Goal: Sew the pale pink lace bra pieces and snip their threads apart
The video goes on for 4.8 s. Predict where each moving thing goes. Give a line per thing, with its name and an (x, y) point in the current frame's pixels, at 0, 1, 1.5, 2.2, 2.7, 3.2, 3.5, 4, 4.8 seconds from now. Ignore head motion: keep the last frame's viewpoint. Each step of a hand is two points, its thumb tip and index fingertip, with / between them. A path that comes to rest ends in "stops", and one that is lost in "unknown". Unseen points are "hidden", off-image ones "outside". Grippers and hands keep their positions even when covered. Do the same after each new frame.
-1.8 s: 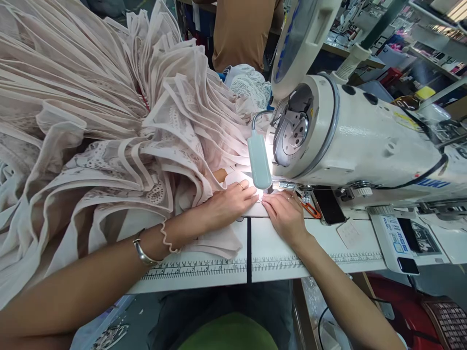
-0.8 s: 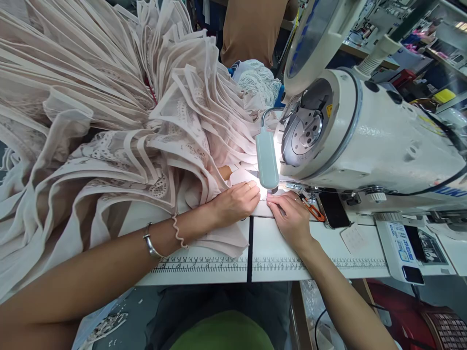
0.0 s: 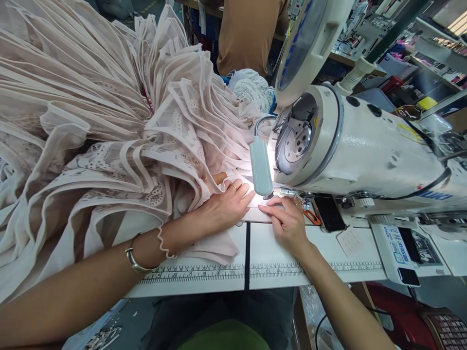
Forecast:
pale pink lace bra piece: (244, 192) (245, 190) (242, 189) (241, 187) (242, 188) (244, 186) (244, 185) (242, 181) (246, 178)
left hand: (248, 203)/(248, 201) (248, 202)/(252, 204) (248, 206)/(251, 209) (248, 203)/(248, 209) (246, 203)/(252, 206) (245, 204)/(259, 204) (248, 201)/(258, 204) (251, 193)/(256, 195) (246, 194)/(245, 200)
right hand: (276, 209)/(259, 208) (275, 210)/(260, 210) (276, 209)/(259, 209) (272, 210)/(258, 209) (271, 211)/(259, 208) (273, 212)/(260, 207) (274, 209)/(261, 204) (274, 206)/(258, 197) (275, 198)/(265, 188)

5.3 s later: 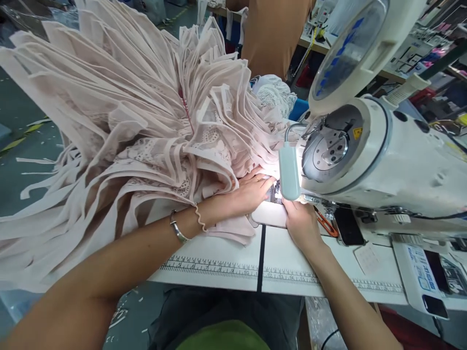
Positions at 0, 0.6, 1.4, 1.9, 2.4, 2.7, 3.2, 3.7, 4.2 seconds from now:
pale pink lace bra piece: (263, 176) (260, 175) (260, 173) (259, 171) (256, 169) (254, 174) (246, 178) stops
left hand: (270, 192)/(274, 188) (271, 193)/(274, 190) (274, 191)/(271, 188) (270, 193)/(271, 189) (259, 182)/(261, 187) (252, 192)/(255, 199) (242, 189)/(243, 194) (250, 189)/(256, 185) (249, 187)/(255, 179)
right hand: (293, 206)/(278, 199) (296, 209)/(278, 196) (292, 210)/(276, 198) (293, 212)/(278, 198) (287, 203)/(281, 204) (286, 205)/(277, 199) (278, 206)/(266, 193) stops

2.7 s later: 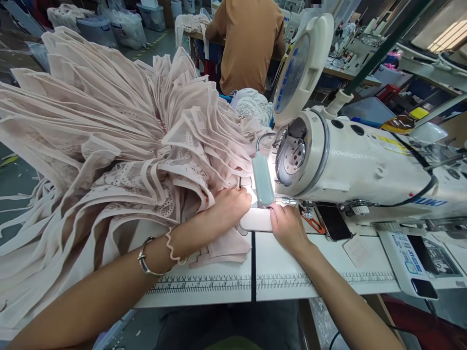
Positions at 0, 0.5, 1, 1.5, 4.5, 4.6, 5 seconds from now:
pale pink lace bra piece: (237, 184) (230, 188) (231, 185) (231, 184) (233, 195) hidden hidden
pale pink lace bra piece: (228, 248) (228, 248) (228, 248) (228, 248) (228, 248) (235, 261) (237, 251)
left hand: (237, 201)/(242, 208) (227, 200)/(230, 204) (235, 198)/(242, 194) (234, 197)/(240, 188) (243, 220)/(246, 232) (233, 232)/(236, 241) (214, 231)/(225, 232)
right hand: (272, 209)/(264, 204) (265, 212)/(253, 200) stops

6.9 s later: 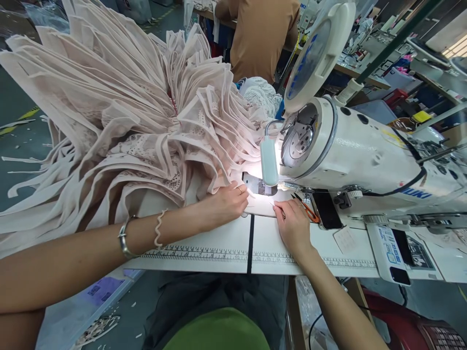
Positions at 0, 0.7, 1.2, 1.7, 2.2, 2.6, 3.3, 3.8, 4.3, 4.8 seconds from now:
pale pink lace bra piece: (233, 193) (244, 192) (246, 195) (245, 192) (247, 196) (247, 197) (247, 193) (246, 191) (246, 190) (248, 185)
left hand: (235, 200)/(239, 202) (251, 196)/(255, 196) (254, 209)/(266, 202) (257, 205)/(265, 201) (257, 201)/(255, 206) (261, 207)/(267, 200) (261, 203)/(265, 199) (260, 200)/(265, 197) (258, 200)/(265, 196) (253, 193)/(254, 198)
right hand: (276, 205)/(275, 206) (269, 194)/(267, 196) (272, 200)/(267, 200) (270, 206)/(266, 194) (272, 199)/(264, 191) (278, 199)/(264, 191) (277, 200)/(265, 196) (276, 199)/(265, 197) (273, 199)/(264, 197) (280, 200)/(264, 193)

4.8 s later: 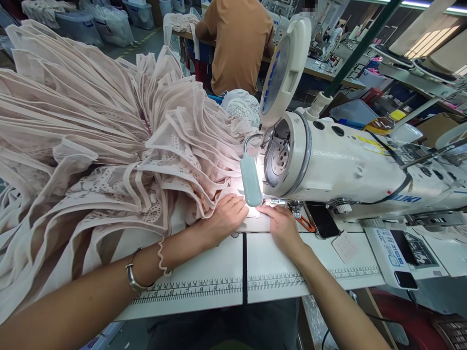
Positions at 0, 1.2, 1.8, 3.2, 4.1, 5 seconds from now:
pale pink lace bra piece: (237, 201) (239, 204) (237, 203) (237, 194) (234, 192) (228, 196)
right hand: (273, 213)/(255, 207) (261, 215)/(257, 214) (262, 213)/(259, 218) (269, 218)/(254, 216) (271, 214)/(255, 202) (273, 211)/(259, 205)

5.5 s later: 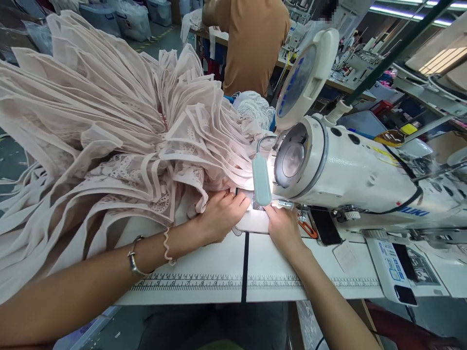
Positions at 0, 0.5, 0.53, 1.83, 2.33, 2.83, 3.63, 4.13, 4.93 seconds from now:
pale pink lace bra piece: (231, 196) (234, 196) (235, 196) (235, 199) (238, 202) hidden hidden hidden hidden
pale pink lace bra piece: hidden hidden hidden hidden hidden (242, 217) (237, 205) (239, 210) (240, 207)
left hand: (236, 205)/(239, 211) (243, 206)/(241, 217) (243, 206)/(241, 217) (239, 211)/(242, 218) (244, 213)/(251, 215) (258, 238)/(263, 230) (247, 221)/(257, 215) (247, 230)/(263, 222) (247, 218)/(252, 216)
right hand: (274, 214)/(259, 203) (272, 213)/(259, 205) (272, 213)/(259, 205) (288, 203)/(284, 198) (302, 200)/(299, 196) (269, 219)/(265, 224) (267, 210)/(265, 213) (266, 215)/(262, 215) (259, 221)/(257, 210)

